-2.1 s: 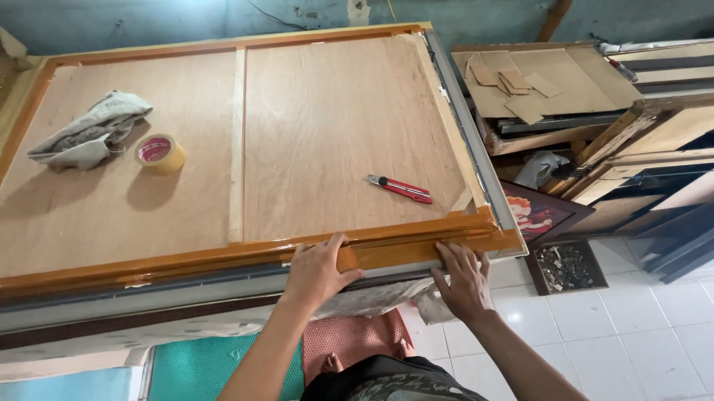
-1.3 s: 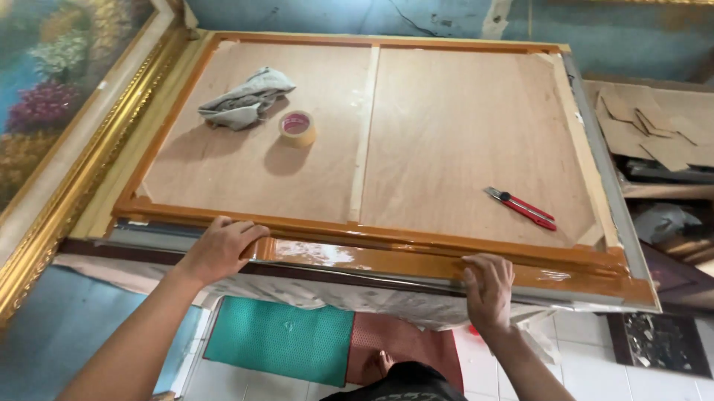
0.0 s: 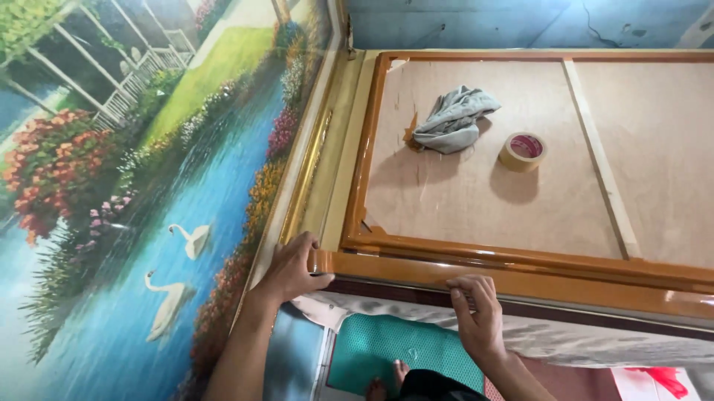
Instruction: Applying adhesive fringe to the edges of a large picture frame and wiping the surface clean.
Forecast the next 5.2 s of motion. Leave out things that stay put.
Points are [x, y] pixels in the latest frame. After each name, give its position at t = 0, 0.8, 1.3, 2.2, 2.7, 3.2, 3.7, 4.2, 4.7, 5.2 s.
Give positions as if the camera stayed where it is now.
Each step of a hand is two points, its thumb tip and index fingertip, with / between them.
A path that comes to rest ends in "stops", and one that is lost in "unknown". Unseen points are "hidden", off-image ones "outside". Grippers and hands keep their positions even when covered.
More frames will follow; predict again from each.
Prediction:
brown packing tape roll: [318, 262] [313, 252] [321, 249] [324, 246] [321, 246] [304, 244] [300, 242] [311, 251] stops
left hand: [331, 277]/[315, 254] [333, 255]/[303, 235] [338, 257]/[313, 232] [339, 258]/[317, 225] [337, 257]/[313, 226] [326, 248]/[300, 226] [321, 248]/[291, 224] [333, 258]/[303, 236] [334, 258]/[310, 230] [333, 257]/[311, 227]
right hand: [456, 289]/[449, 284] [385, 264]/[382, 261] [371, 285]/[363, 270] [361, 296]/[355, 269] [428, 287]/[426, 265] [401, 287]/[400, 267] [407, 295]/[403, 272] [411, 300]/[405, 274] [413, 297]/[408, 273] [480, 292]/[484, 269]

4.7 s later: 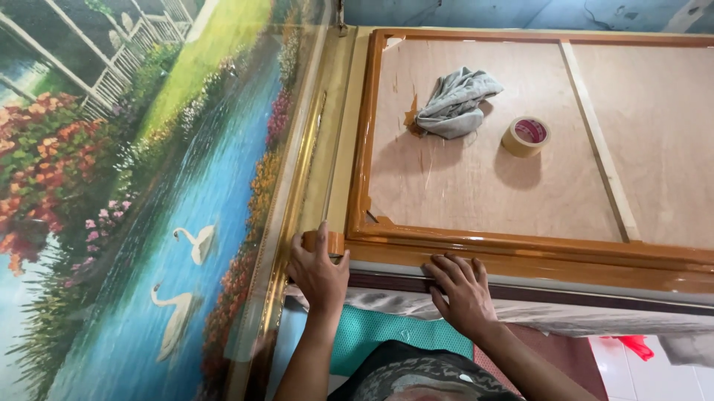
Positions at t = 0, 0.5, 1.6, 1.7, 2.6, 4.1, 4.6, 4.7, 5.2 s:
brown packing tape roll: [324, 243] [323, 241] [322, 239] [322, 239] [319, 236] [308, 242] stops
left hand: [347, 252]/[323, 224] [346, 251]/[324, 221] [338, 246]/[326, 224] [340, 246]/[327, 224] [337, 246]/[318, 220] [547, 310]/[543, 270] [683, 317]/[693, 276] [674, 317]/[700, 277] outside
right hand: [431, 288]/[426, 264] [496, 280]/[499, 257] [364, 286]/[358, 261] [355, 286]/[350, 259] [344, 266]/[342, 240] [652, 295]/[674, 272] [677, 298]/[679, 275] [691, 301]/[693, 273] outside

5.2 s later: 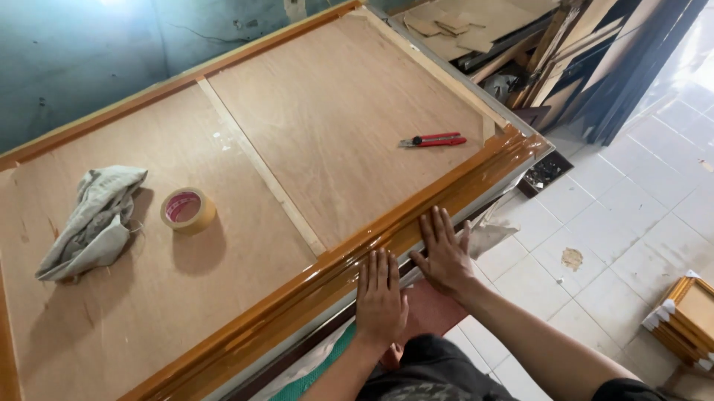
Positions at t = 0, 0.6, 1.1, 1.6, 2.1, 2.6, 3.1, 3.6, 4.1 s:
red utility knife: [434, 140] [434, 140] [434, 140] [428, 133] [526, 97] [492, 141] [397, 262] [323, 398] outside
left hand: [408, 293]/[394, 254] [443, 264]/[435, 231] [490, 222]/[486, 186] [491, 226]/[491, 185] [535, 210]/[531, 172] [499, 221]/[500, 184] [362, 335]/[337, 307] outside outside
right hand: [407, 251]/[420, 214] [491, 197]/[489, 169] [521, 161]/[517, 163] [445, 133]/[436, 125] [533, 91]/[531, 92] [491, 149]/[486, 155] [400, 273]/[398, 282] outside outside

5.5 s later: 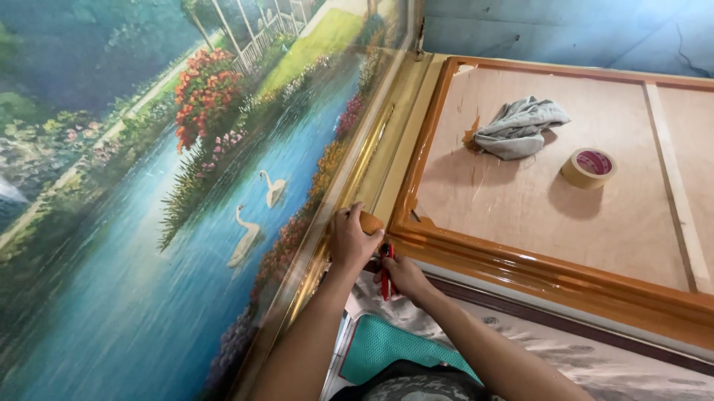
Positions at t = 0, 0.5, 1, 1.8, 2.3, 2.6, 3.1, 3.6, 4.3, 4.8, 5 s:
brown packing tape roll: [366, 223] [363, 225] [366, 226] [377, 231] [468, 259] [542, 271] [648, 255] [593, 263] [600, 252] [616, 269] [619, 268]
red utility knife: [386, 273] [387, 284] [483, 214] [498, 218] stops
left hand: [380, 231]/[362, 205] [377, 235]/[361, 213] [380, 234]/[362, 229] [386, 238]/[373, 242] [478, 271]/[455, 272] [568, 291]/[539, 282] [701, 298]/[657, 286] [621, 257]/[611, 259] [619, 240]/[623, 244] [644, 267]/[640, 274] [651, 264]/[647, 273]
right hand: [380, 262]/[378, 272] [384, 275]/[380, 285] [488, 223]/[492, 215] [414, 241]/[408, 234] [481, 278]/[492, 265] [598, 304]/[601, 295] outside outside [640, 310]/[633, 299] [672, 304]/[651, 299] [668, 306]/[662, 298]

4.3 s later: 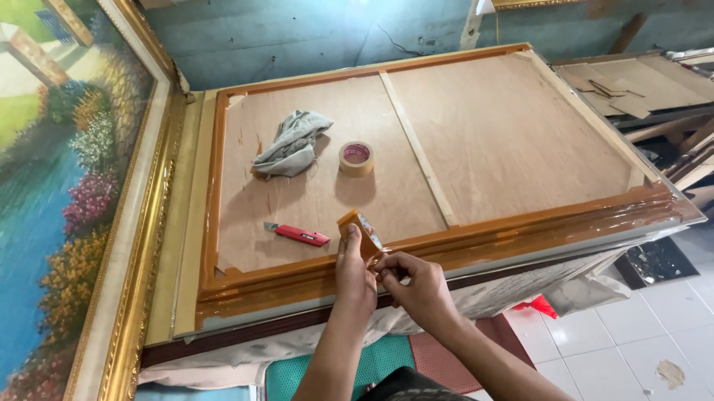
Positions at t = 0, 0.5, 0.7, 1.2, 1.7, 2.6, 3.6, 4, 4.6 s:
brown packing tape roll: [360, 234] [382, 239] [380, 240] [369, 250] [367, 255] [368, 253] [374, 256] [369, 247] [375, 241]
left hand: [352, 225]/[361, 225] [384, 235]/[390, 239] [382, 233]/[389, 238] [379, 249]/[382, 256] [383, 257]/[381, 262] [383, 257]/[379, 258] [389, 260]/[385, 258] [385, 245]/[387, 246] [396, 258]/[383, 244]
right hand: [384, 276]/[376, 270] [401, 260]/[390, 262] [395, 265]/[394, 258] [419, 246]/[408, 241] [443, 236]/[425, 245] [410, 269]/[402, 270] [415, 249]/[411, 275] [416, 249]/[395, 244] [410, 242]/[378, 245]

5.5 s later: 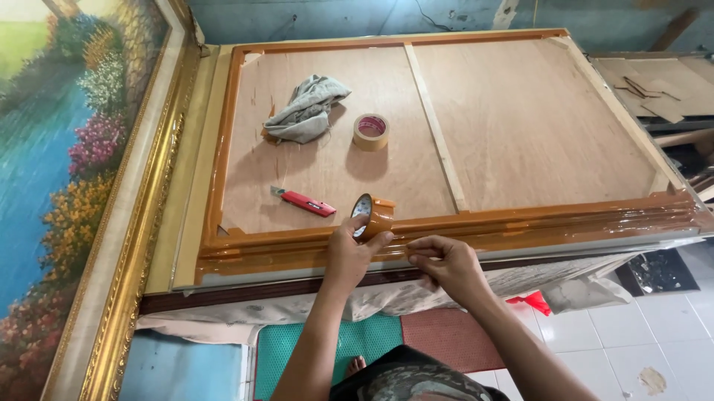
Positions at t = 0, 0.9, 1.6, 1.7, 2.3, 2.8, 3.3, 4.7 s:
brown packing tape roll: [371, 217] [393, 233] [413, 243] [411, 239] [565, 239] [558, 242] [563, 239] [549, 240]
small scrap of brown tape: [408, 255] [425, 183] stops
left hand: [392, 233]/[378, 218] [400, 263]/[400, 243] [423, 263]/[416, 239] [419, 261]/[409, 235] [577, 248]/[567, 229] [569, 251]/[559, 231] [572, 246]/[566, 227] [555, 247]/[551, 230]
right hand: [411, 263]/[410, 247] [412, 207]/[413, 224] [544, 216]/[548, 216] [603, 212]/[608, 214] outside outside [713, 219]/[712, 222] [709, 217]/outside

